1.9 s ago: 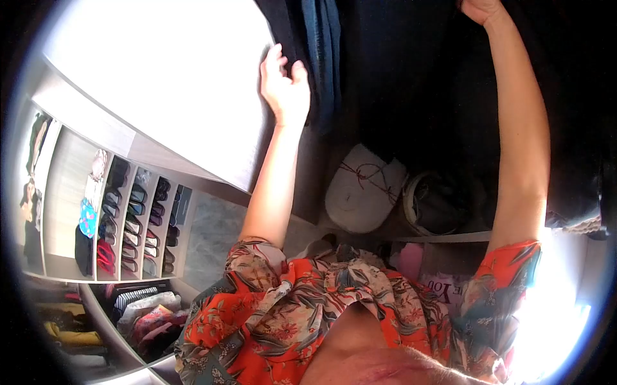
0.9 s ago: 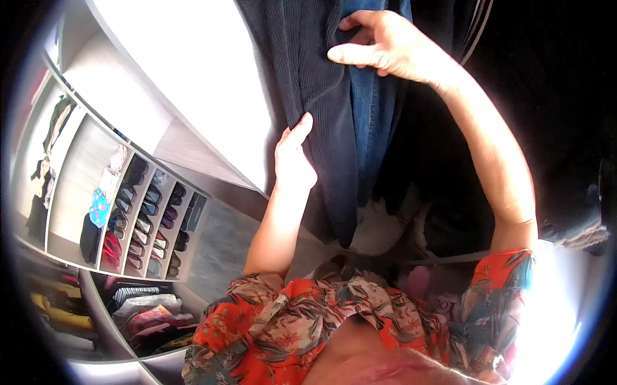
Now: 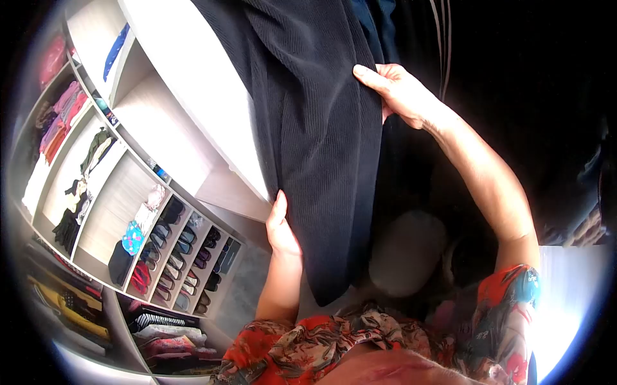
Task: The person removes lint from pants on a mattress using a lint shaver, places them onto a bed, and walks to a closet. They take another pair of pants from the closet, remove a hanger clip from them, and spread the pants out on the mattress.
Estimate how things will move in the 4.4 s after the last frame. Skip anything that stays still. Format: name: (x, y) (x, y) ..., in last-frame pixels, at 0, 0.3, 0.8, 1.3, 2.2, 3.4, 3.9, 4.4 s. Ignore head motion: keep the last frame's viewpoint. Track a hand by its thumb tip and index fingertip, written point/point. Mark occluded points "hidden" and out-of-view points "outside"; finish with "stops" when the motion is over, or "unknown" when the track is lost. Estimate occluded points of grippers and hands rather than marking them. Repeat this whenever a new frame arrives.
black corduroy pants: (318, 125) (318, 120) (339, 114) (331, 131) (266, 112) hidden (289, 29) (289, 29)
left hand: (275, 195)/(304, 177) (270, 199)/(298, 181) (296, 192)/(307, 174) (308, 160)/(320, 148) (191, 127)/(206, 98) unknown
right hand: (355, 67)/(350, 87) (362, 60)/(361, 88) (374, 82)/(378, 79) (320, 160)/(346, 156) (387, 96)/(382, 75) unknown

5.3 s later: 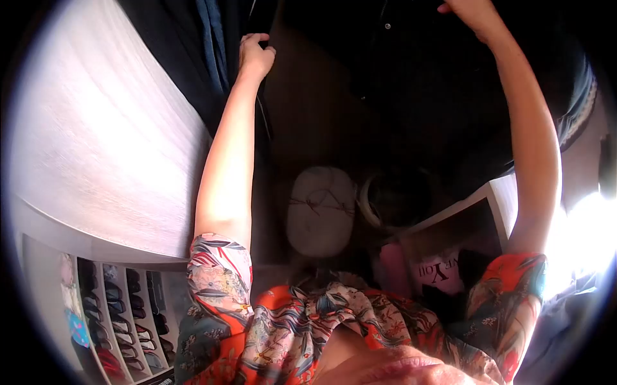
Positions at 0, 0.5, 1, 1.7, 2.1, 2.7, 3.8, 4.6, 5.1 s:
black pants with white side stripes: (251, 29) outside hidden hidden hidden hidden hidden hidden hidden
navy puffer jacket: (424, 67) (589, 102) hidden outside outside hidden hidden hidden hidden
brown fur coat: hidden hidden hidden (575, 127) (564, 128) hidden (474, 74) hidden hidden
black coat: hidden hidden (595, 146) (595, 146) (595, 146) (595, 146) (511, 93) hidden hidden
left hand: (272, 47)/(267, 35) (327, 26)/(322, 9) unknown

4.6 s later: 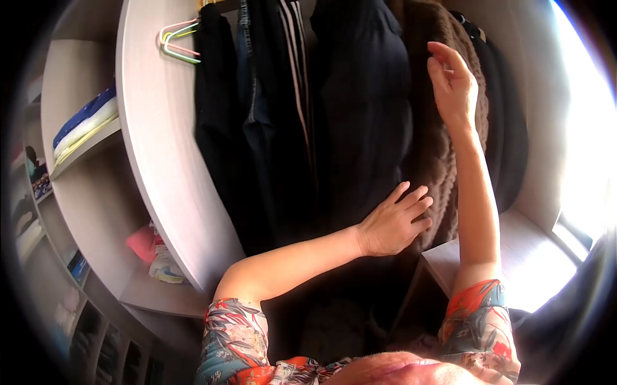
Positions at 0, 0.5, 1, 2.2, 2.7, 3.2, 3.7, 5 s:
black pants with white side stripes: (294, 116) (294, 116) (294, 116) (321, 150) (320, 200) (321, 168) (327, 178) hidden
navy puffer jacket: (362, 120) (377, 137) (388, 153) (415, 171) (399, 184) (395, 138) (395, 138) hidden
left hand: (416, 232)/(428, 222) (377, 260)/(393, 249) (345, 170)/(353, 156) (316, 16)/(306, 3) (300, 121)/(302, 109) (281, 136)/(282, 133) (279, 151)/(286, 148) unknown
right hand: (431, 61)/(432, 47) (420, 71)/(421, 53) (368, 114)/(361, 97) (404, 167)/(401, 162) (386, 146)/(393, 125) (335, 111)/(332, 111) (339, 132)/(333, 131) unknown

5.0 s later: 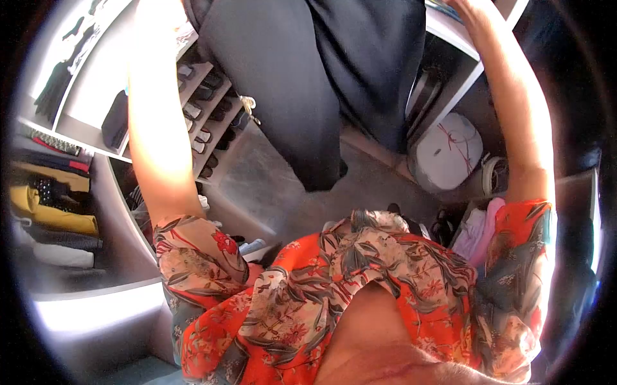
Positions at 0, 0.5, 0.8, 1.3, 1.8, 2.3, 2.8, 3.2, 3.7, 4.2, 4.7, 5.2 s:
black pants with white side stripes: hidden hidden hidden (304, 122) (262, 93) (216, 74) (209, 77) (222, 112) (206, 146) (219, 88) (203, 69) (168, 87)
metal hanger clip with hook: hidden hidden hidden (321, 1) (286, 34) (215, 39) (221, 31) (207, 76) (189, 115) (217, 75) (200, 66) (158, 88)

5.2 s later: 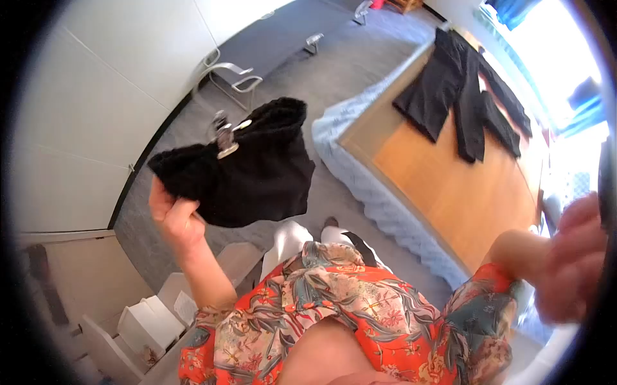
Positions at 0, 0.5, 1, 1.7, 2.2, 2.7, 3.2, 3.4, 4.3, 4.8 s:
black pants with white side stripes: (246, 173) (364, 289) (380, 279) (469, 216) (466, 167) (499, 171) (496, 163) (498, 156) (427, 137) (364, 88)
metal hanger clip with hook: (224, 133) (333, 264) (372, 247) (492, 222) (492, 178) (521, 184) (513, 172) (512, 164) (472, 212) (458, 237)
left hand: (192, 207)/(182, 165) (307, 318)/(291, 287) (338, 311)/(330, 283) (426, 213)/(442, 184) (416, 163)/(424, 123) (464, 183)/(476, 142) (481, 180)/(484, 163) (484, 173)/(488, 157) (414, 119)/(405, 94) (303, 65)/(294, 45)
right hand: (574, 213)/(578, 196) (491, 198)/(486, 194) (493, 209)/(489, 204) (498, 240)/(507, 212) (500, 194)/(508, 168) (524, 196)/(531, 175) (520, 179)/(523, 162) (519, 174)/(522, 160) (477, 204)/(471, 208) (459, 240)/(454, 243)

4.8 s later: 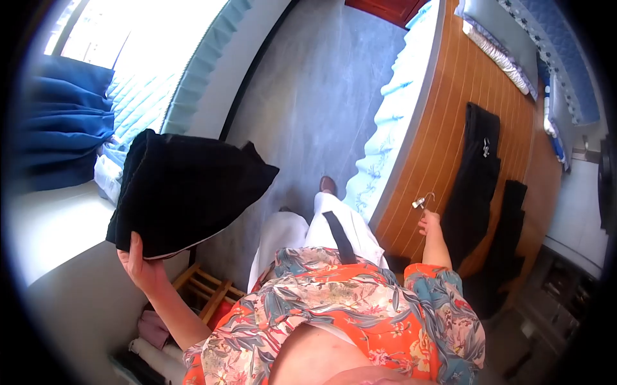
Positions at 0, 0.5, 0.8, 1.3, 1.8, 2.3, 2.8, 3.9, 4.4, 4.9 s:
black pants with white side stripes: (188, 193) (212, 164) (201, 188) (199, 193) (163, 242) (81, 190) hidden (177, 114) (188, 120) (219, 87)
left hand: (133, 235)/(125, 217) (210, 212)/(192, 183) (212, 232)/(197, 193) (121, 224)/(113, 205) (73, 265)/(64, 251) unknown
right hand: (422, 205)/(420, 209) (221, 237)/(217, 185) (229, 233)/(220, 206) (309, 136)/(297, 124) (244, 240)/(228, 220) (157, 255)/(148, 248) unknown

